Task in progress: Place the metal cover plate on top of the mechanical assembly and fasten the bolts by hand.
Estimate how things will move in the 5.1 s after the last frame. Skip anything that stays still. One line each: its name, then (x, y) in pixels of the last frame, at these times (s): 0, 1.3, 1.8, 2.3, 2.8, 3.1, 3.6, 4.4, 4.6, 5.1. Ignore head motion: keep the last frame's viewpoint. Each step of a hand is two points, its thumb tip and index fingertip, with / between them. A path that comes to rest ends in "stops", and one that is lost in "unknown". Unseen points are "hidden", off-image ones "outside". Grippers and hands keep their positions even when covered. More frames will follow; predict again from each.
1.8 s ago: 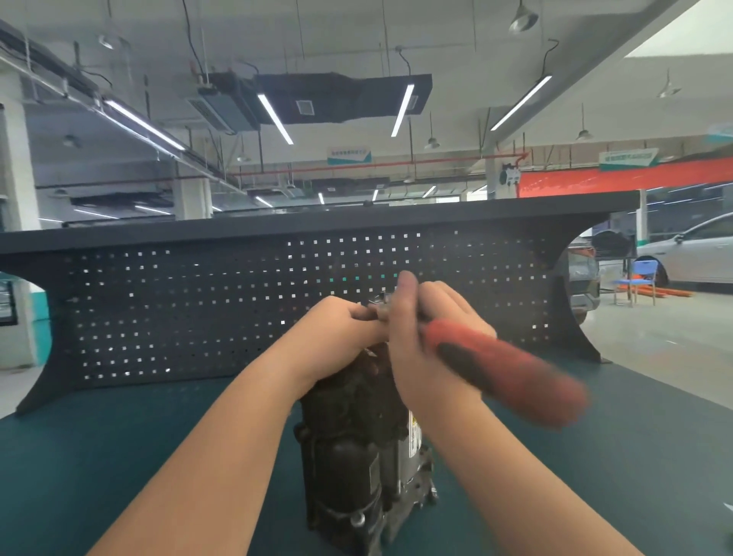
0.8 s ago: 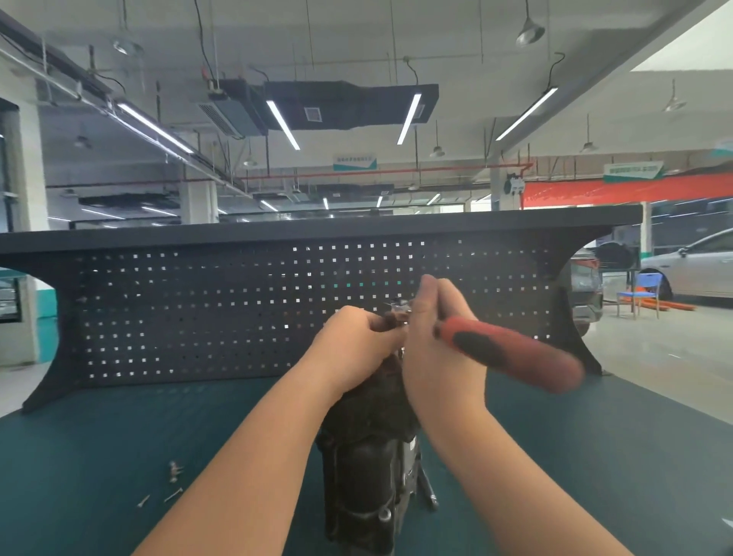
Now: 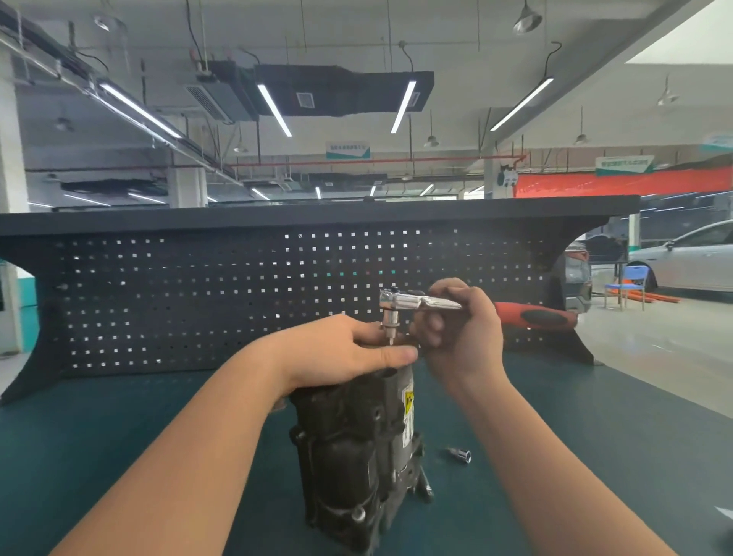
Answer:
red-handled ratchet wrench: (487, 311) (442, 313) (398, 336) (314, 464) (330, 510) (337, 459) (402, 329) (369, 443) (415, 331) (431, 338)
black and silver compressor assembly: (357, 441) (305, 456) (238, 507) (220, 527) (222, 525) (239, 520) (234, 513) (220, 522) (238, 513) (248, 510)
chrome socket bit: (392, 322) (344, 347) (256, 363) (220, 396) (254, 377) (270, 368) (292, 356) stops
left hand: (421, 351)/(422, 353) (354, 405)/(360, 379) (307, 428)/(329, 377) (297, 405)/(305, 430) (311, 375)/(320, 384) (320, 373)/(329, 387) (312, 367)/(327, 357) (298, 373)/(324, 367) (308, 366)/(323, 351) (318, 364)/(323, 364)
right hand: (444, 293)/(434, 299) (418, 292)/(390, 313) (373, 287)/(309, 328) (262, 353)/(233, 382) (269, 329)/(309, 414) (271, 322)/(302, 407) (352, 292)/(332, 316) (301, 327)/(276, 385) (356, 290)/(332, 326) (385, 285)/(369, 351)

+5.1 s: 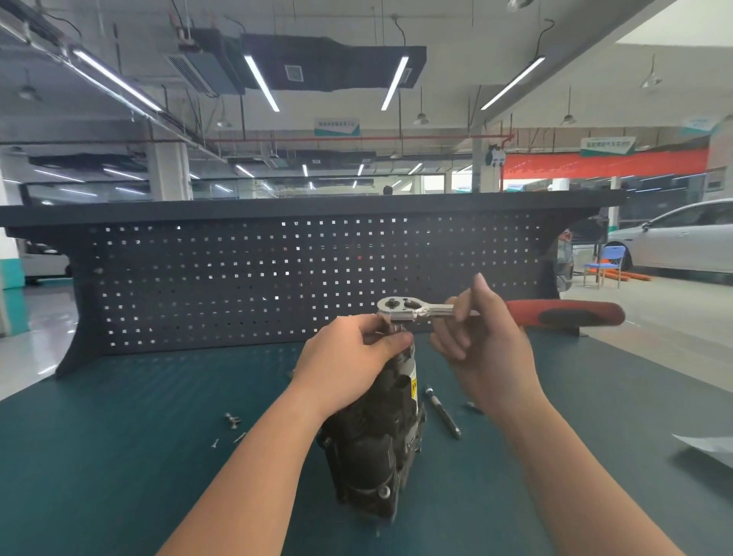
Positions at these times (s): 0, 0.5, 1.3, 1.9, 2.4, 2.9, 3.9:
red-handled ratchet wrench: (504, 312) (410, 390) (523, 326) (523, 400) (532, 319) (531, 368) (485, 299)
black and silver compressor assembly: (373, 428) (361, 435) (379, 428) (398, 434) (401, 430) (389, 429) (371, 424)
chrome socket bit: (396, 326) (400, 326) (406, 326) (427, 330) (444, 334) (419, 328) (386, 323)
left hand: (409, 332)/(415, 332) (384, 346)/(386, 366) (420, 332)/(422, 323) (456, 338)/(456, 343) (463, 341)/(461, 334) (423, 333)/(427, 340) (397, 328)/(399, 330)
right hand: (467, 276)/(461, 321) (367, 331)/(382, 374) (490, 278)/(479, 335) (480, 325)/(458, 373) (499, 281)/(515, 329) (504, 304)/(476, 354) (446, 266)/(457, 307)

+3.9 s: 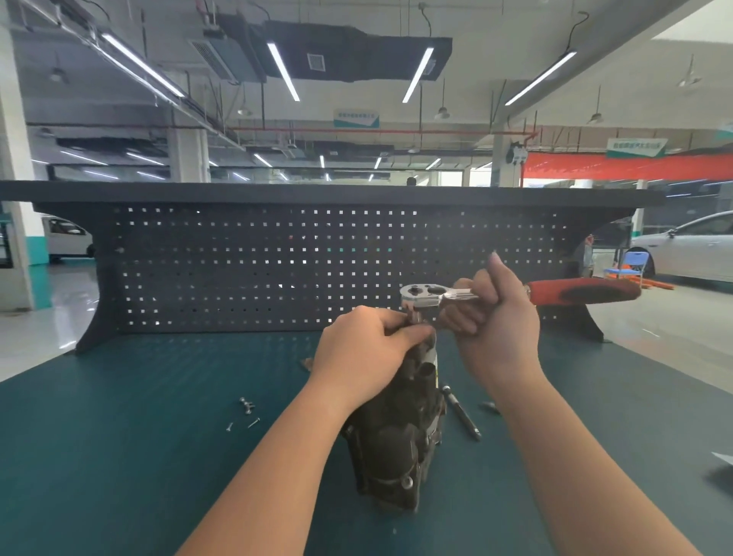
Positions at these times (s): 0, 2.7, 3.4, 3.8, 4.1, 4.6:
red-handled ratchet wrench: (525, 293) (507, 337) (482, 370) (503, 288) (547, 339) (519, 290)
right hand: (483, 258)/(495, 301) (472, 274)/(440, 305) (458, 299)/(422, 329) (468, 260)/(485, 294) (521, 281)/(482, 324) (482, 256)/(493, 297)

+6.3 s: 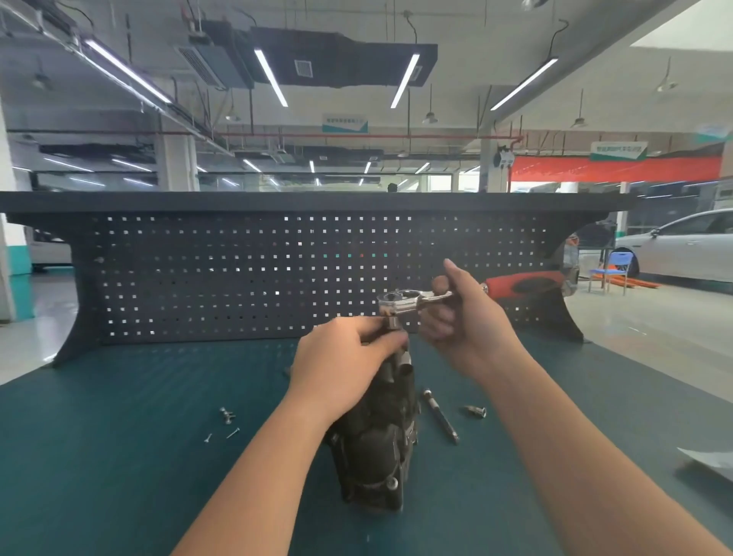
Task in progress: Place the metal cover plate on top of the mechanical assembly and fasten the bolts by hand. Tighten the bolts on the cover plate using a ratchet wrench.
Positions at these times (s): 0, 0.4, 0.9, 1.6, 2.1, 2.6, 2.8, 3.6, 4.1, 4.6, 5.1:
red-handled ratchet wrench: (486, 289) (498, 288) (528, 408) (510, 415) (513, 429) (513, 437) (513, 437) (526, 433) (499, 417) (527, 414) (506, 443)
black and silver compressor assembly: (373, 422) (377, 418) (373, 414) (313, 455) (332, 458) (332, 456) (332, 458) (340, 450) stops
chrome socket bit: (393, 321) (408, 297) hidden hidden hidden hidden hidden hidden hidden hidden (476, 413)
left hand: (408, 331)/(409, 330) (418, 352)/(405, 313) (400, 364)/(378, 306) (256, 424)/(267, 413) (274, 427)/(291, 429) (300, 400)/(306, 431) (295, 413)/(296, 432) (222, 444)/(223, 444) (458, 368)/(460, 339) (432, 399)/(433, 401) (442, 396)/(447, 397)
right hand: (442, 260)/(442, 293) (473, 250)/(461, 269) (488, 387)/(489, 392) (481, 409)/(471, 411) (479, 412)/(464, 415) (394, 390)/(401, 427) (378, 394)/(395, 429) (445, 416)/(472, 426) (471, 345)/(470, 365) (527, 343)/(525, 354) (501, 393)/(503, 397)

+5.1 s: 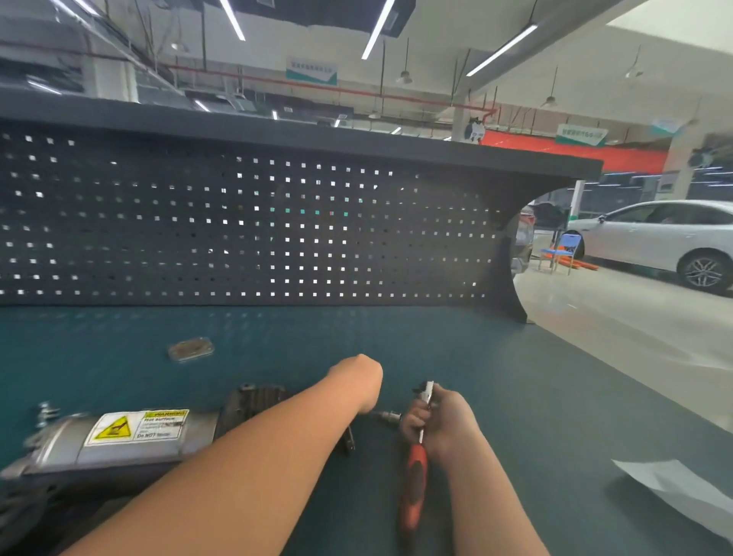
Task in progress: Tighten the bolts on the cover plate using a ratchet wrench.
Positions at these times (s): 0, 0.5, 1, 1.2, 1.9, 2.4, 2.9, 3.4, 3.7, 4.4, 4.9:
red-handled ratchet wrench: (418, 452) (426, 456) (427, 448) (422, 449) (408, 445) (388, 449) (404, 434) (305, 495) (338, 473) (301, 503) outside
chrome socket bit: (388, 410) (390, 410) (389, 361) (385, 362) (379, 357) (353, 351) (394, 353) (276, 361) (315, 368) (269, 350) hidden
long thin silver screw: hidden hidden hidden hidden hidden hidden (58, 436) (13, 478) outside outside outside
left hand: (352, 388)/(361, 388) (393, 419)/(396, 411) (390, 372)/(392, 359) (383, 369)/(385, 360) (376, 350)/(362, 362) (277, 317)/(281, 310) (52, 434)/(57, 419) outside outside outside outside
right hand: (424, 385)/(423, 392) (415, 387)/(412, 381) (415, 367)/(412, 356) (410, 364)/(407, 352) (393, 356)/(390, 344) (392, 333)/(370, 355) (408, 359)/(406, 367) (315, 342)/(300, 363) (342, 352)/(331, 369) (319, 321)/(304, 362) outside

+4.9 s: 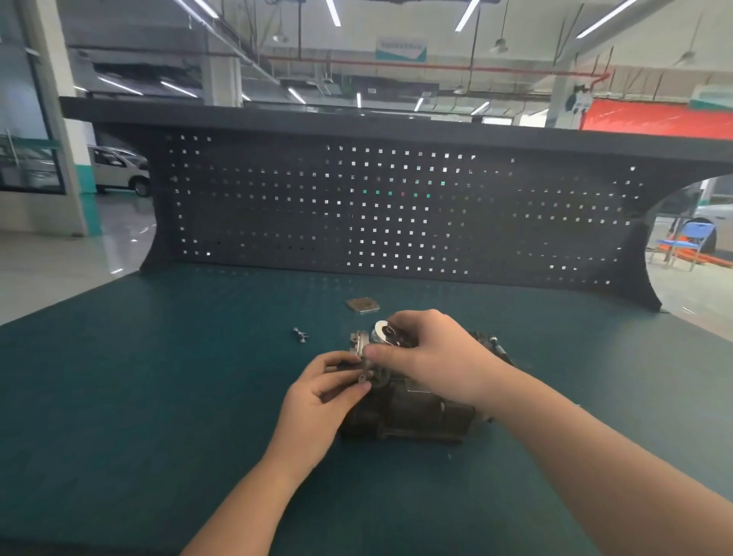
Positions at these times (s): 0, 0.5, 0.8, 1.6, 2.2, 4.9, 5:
red-handled ratchet wrench: (412, 350) (410, 354) (410, 355) (448, 447) (437, 445) (469, 363) (463, 381)
left hand: (367, 385)/(373, 374) (368, 381)/(373, 375) (368, 382)/(373, 371) (373, 367)/(387, 345) (376, 369)/(379, 375) (369, 361)/(382, 348) (378, 364)/(381, 348)
right hand: (360, 346)/(401, 358) (362, 348)/(401, 360) (360, 347)/(395, 360) (400, 350)/(404, 337) (394, 426)/(413, 432) (433, 341)/(437, 359) (429, 338)/(424, 369)

